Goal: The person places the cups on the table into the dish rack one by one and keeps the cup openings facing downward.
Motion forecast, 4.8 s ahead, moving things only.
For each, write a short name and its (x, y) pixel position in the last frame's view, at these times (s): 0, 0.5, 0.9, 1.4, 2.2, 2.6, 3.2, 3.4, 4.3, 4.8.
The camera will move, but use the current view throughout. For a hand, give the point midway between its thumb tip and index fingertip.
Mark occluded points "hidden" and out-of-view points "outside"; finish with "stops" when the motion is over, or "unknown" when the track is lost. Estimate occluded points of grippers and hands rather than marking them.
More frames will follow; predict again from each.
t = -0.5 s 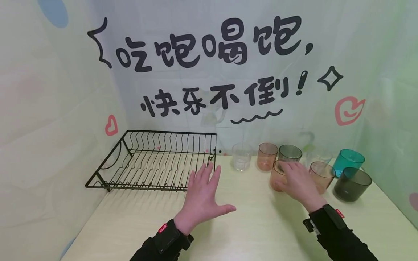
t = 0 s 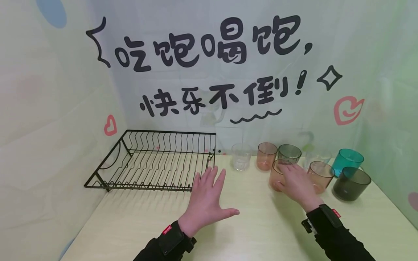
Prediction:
pink translucent cup: (280, 175) (280, 175) (280, 176) (278, 175) (270, 165) (268, 161) (266, 157) (265, 156) (260, 155) (252, 159)
left hand: (228, 188) (229, 188) (228, 184) (226, 181) (226, 171) (225, 167) (225, 164) (225, 163) (228, 160) (231, 159)
right hand: (270, 172) (274, 176) (275, 177) (273, 175) (271, 169) (271, 166) (272, 164) (270, 163) (268, 163) (260, 167)

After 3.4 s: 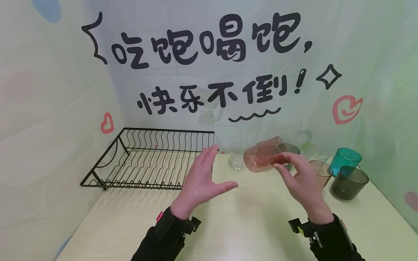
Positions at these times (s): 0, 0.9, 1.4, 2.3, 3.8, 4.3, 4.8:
pink translucent cup: (264, 155) (258, 154) (251, 158) (246, 161) (232, 157) (219, 152) (209, 149)
left hand: (223, 163) (226, 160) (230, 158) (233, 158) (220, 155) (208, 150) (198, 146)
right hand: (269, 162) (267, 162) (258, 167) (254, 170) (263, 166) (268, 168) (274, 169)

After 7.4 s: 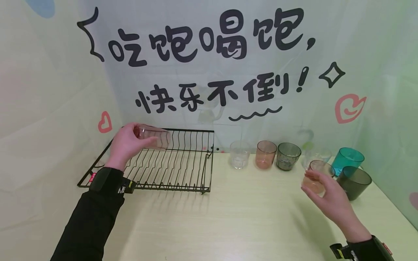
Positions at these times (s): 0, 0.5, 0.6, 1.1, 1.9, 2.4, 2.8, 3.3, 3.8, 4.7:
pink translucent cup: (153, 137) (142, 138) (141, 138) (131, 140) (128, 142) (130, 144) stops
left hand: (149, 137) (141, 135) (141, 134) (130, 136) (129, 140) (128, 139) (129, 141) (127, 140) (125, 137) (131, 138)
right hand: (297, 178) (295, 182) (294, 183) (294, 186) (296, 189) (298, 190) (298, 191) (298, 191) (298, 191) (304, 185)

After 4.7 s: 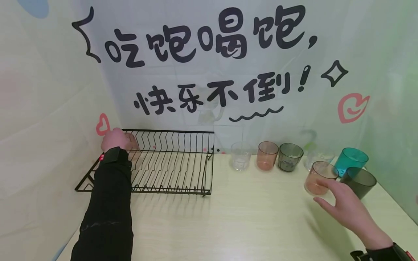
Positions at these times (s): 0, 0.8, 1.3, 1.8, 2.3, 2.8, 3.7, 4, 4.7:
pink translucent cup: (321, 178) (321, 178) (321, 178) (321, 178) (321, 178) (321, 178) (320, 179) (319, 180) (309, 177)
left hand: (129, 140) (141, 141) (150, 143) (161, 140) (173, 145) (179, 152) (187, 159) unknown
right hand: (308, 187) (312, 182) (315, 179) (316, 176) (311, 174) (309, 175) (312, 178) (311, 179) (301, 179)

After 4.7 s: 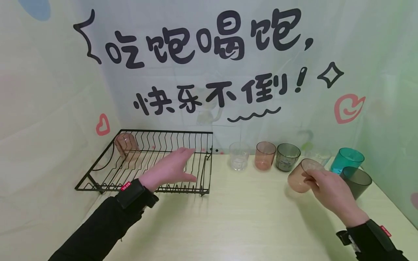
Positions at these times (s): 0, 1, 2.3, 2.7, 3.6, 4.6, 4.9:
pink translucent cup: (304, 176) (287, 168) (268, 158) (263, 156) (252, 155) (246, 157) (246, 158)
left hand: (194, 163) (203, 163) (213, 158) (218, 156) (232, 156) stops
right hand: (298, 178) (286, 174) (274, 166) (270, 164) (260, 166) (255, 168) (255, 169)

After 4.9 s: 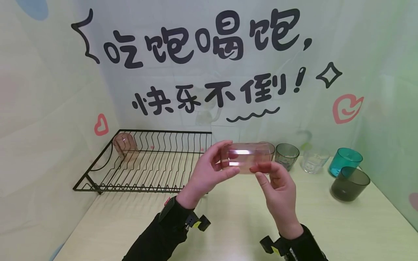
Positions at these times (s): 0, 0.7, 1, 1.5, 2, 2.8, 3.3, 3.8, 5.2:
pink translucent cup: (245, 158) (241, 156) (236, 156) (231, 154) (226, 154) (213, 154) (205, 153) (199, 151) (175, 145)
left hand: (231, 155) (227, 153) (224, 152) (218, 150) (213, 151) (203, 150) (195, 150) (189, 148) (167, 142)
right hand: (254, 169) (261, 164) (262, 164) (270, 165) (282, 168) (298, 170) (306, 173) (313, 174) (326, 177)

